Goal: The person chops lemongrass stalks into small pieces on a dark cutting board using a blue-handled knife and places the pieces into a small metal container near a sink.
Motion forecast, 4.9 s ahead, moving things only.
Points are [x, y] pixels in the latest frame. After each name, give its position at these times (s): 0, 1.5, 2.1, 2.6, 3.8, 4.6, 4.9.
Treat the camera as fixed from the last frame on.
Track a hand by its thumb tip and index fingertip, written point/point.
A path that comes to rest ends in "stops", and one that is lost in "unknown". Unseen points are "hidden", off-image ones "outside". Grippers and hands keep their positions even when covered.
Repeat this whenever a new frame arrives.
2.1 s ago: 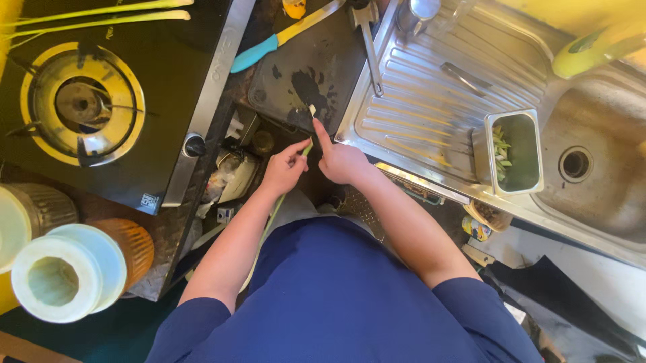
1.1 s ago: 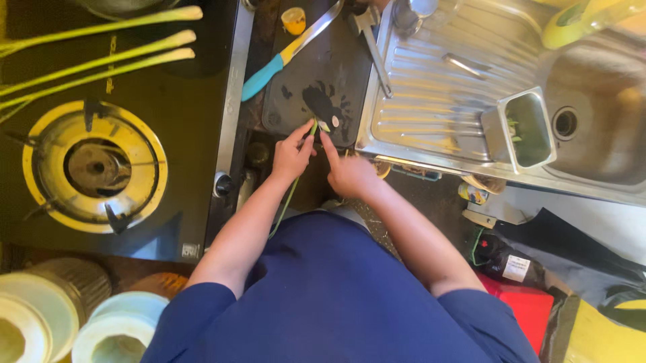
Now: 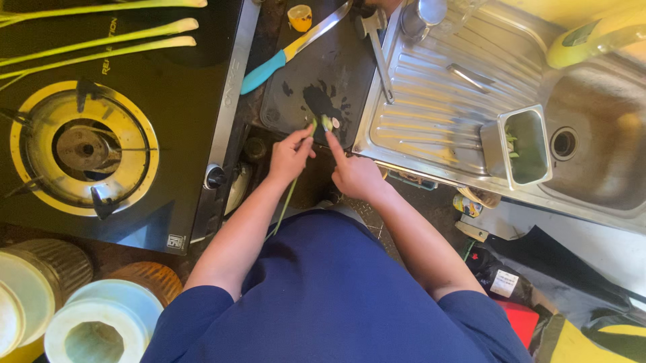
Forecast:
small blue-handled paring knife: [328, 132] [318, 121] [323, 134] [322, 129] [316, 136] [317, 133] [315, 119]
lemongrass stalk: [294, 184] [297, 186] [300, 182] [298, 176] [300, 173] [304, 169] [303, 168]
left hand: [310, 140]/[313, 126] [314, 144]/[314, 128] [316, 147]/[319, 131] [310, 141]/[310, 125] [309, 147]/[314, 133] [310, 147]/[314, 133] [309, 155]/[311, 140]
right hand: [338, 173]/[333, 132] [328, 166]/[326, 123] [331, 176]/[329, 134] [332, 170]/[329, 128] [325, 177]/[323, 135] [326, 174]/[324, 134] [323, 161]/[323, 119]

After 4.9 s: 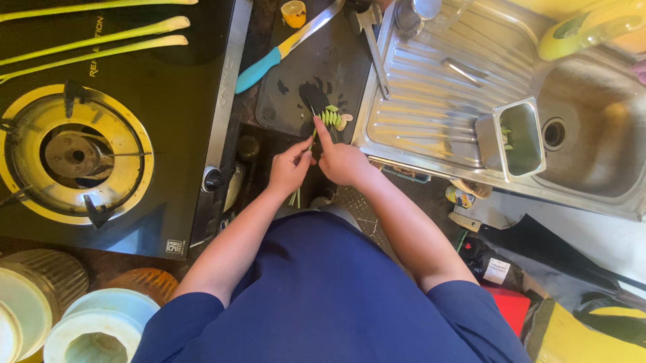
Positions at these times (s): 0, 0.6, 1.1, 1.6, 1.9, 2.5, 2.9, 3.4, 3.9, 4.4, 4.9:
small blue-handled paring knife: [315, 118] [315, 124] [315, 133] [310, 115] [313, 133] [317, 123] [312, 140] [308, 127] [334, 183] [371, 188] [387, 187]
lemongrass stalk: [303, 167] [307, 152] [304, 157] [306, 152] [304, 151] [307, 143] [305, 146] [302, 160] hidden hidden hidden
left hand: [309, 154]/[311, 138] [307, 150]/[311, 134] [308, 140]/[311, 129] [308, 150]/[308, 135] [309, 140]/[311, 131] [308, 147]/[308, 135] [307, 140]/[309, 132] [303, 149]/[302, 143] [246, 207]/[247, 199] [278, 193]/[270, 182] [353, 136]/[354, 112]
right hand: [324, 160]/[323, 117] [325, 167]/[322, 123] [327, 172]/[322, 132] [322, 158]/[319, 116] [325, 173]/[321, 132] [327, 162]/[323, 122] [323, 180]/[320, 140] [324, 169]/[317, 127] [347, 206]/[334, 169] [380, 209]/[372, 173] [388, 208]/[390, 169]

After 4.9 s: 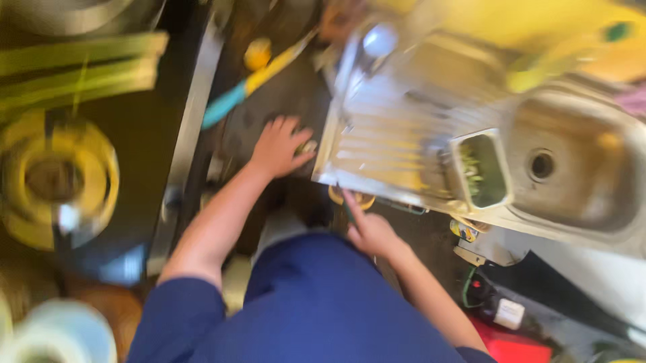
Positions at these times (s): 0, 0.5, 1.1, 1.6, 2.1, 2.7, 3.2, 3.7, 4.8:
small blue-handled paring knife: [348, 207] [344, 196] [375, 209] [431, 214] [476, 229] [480, 225] [430, 202] [364, 183] [387, 200]
chopped lemongrass pieces: [306, 147] [312, 140] [309, 140] [284, 119] [465, 162] [459, 186] stops
left hand: [311, 155]/[310, 133] [317, 143]/[311, 135] [315, 148]/[307, 137] [301, 121]/[293, 122] [469, 166]/[461, 161] [494, 176]/[486, 171] [298, 160]/[295, 145] [273, 137]/[277, 129] [335, 138]/[335, 129]
right hand: [351, 228]/[349, 188] [338, 223]/[354, 184] [365, 236]/[386, 197] [424, 242]/[440, 201] [465, 254]/[484, 216] [471, 249]/[489, 214] [428, 229]/[435, 187] [365, 214]/[369, 169] [381, 232]/[399, 188]

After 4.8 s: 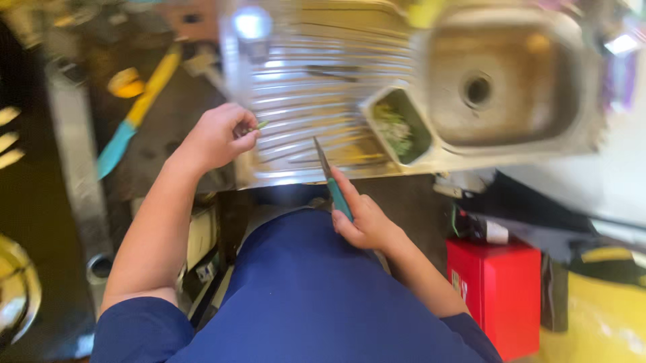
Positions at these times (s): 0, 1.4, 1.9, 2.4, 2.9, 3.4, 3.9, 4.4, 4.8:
small blue-handled paring knife: [332, 182] [362, 180] [444, 181] [410, 170] [299, 201] [277, 201] [309, 209] [265, 206] [242, 192]
lemongrass stalk: [9, 158] [9, 158] [9, 158] [9, 158] [9, 158] outside [217, 222] [235, 233] [230, 234]
left hand: [259, 137]/[256, 127] [210, 165]/[206, 157] [405, 137]/[409, 128] [303, 152]/[300, 129] [70, 195]/[38, 179] [44, 190]/[31, 187] [223, 212]/[215, 195] [242, 212]/[235, 197] [234, 209]/[231, 189]
right hand: [339, 215]/[339, 165] [371, 211]/[366, 162] [431, 214]/[451, 170] [413, 202]/[414, 157] [323, 226]/[299, 183] [301, 232]/[281, 186] [329, 230]/[304, 193] [293, 218]/[258, 195] [276, 220]/[244, 192]

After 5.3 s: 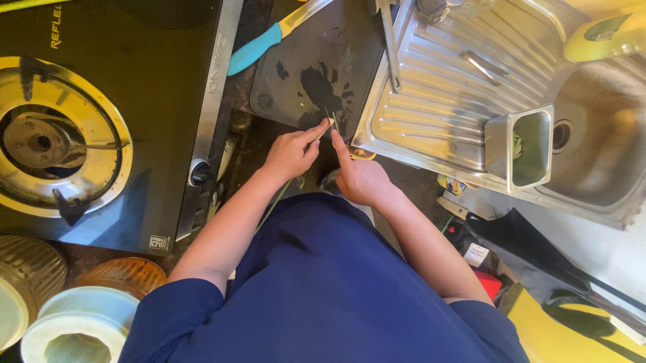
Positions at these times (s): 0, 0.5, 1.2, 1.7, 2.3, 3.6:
small blue-handled paring knife: [335, 131] [342, 136] [356, 106] stops
lemongrass stalk: [287, 184] [288, 185] [308, 173] [305, 195] [293, 175] [298, 130]
left hand: [318, 142]/[328, 119] [318, 142]/[323, 118] [328, 150]/[340, 142] [333, 152]/[345, 156] [322, 130]/[334, 138] [189, 70]/[186, 45]
right hand: [344, 174]/[341, 131] [348, 162]/[348, 115] [350, 140]/[348, 123] [364, 143]/[366, 138] [412, 145]/[419, 139] [438, 100]/[431, 87]

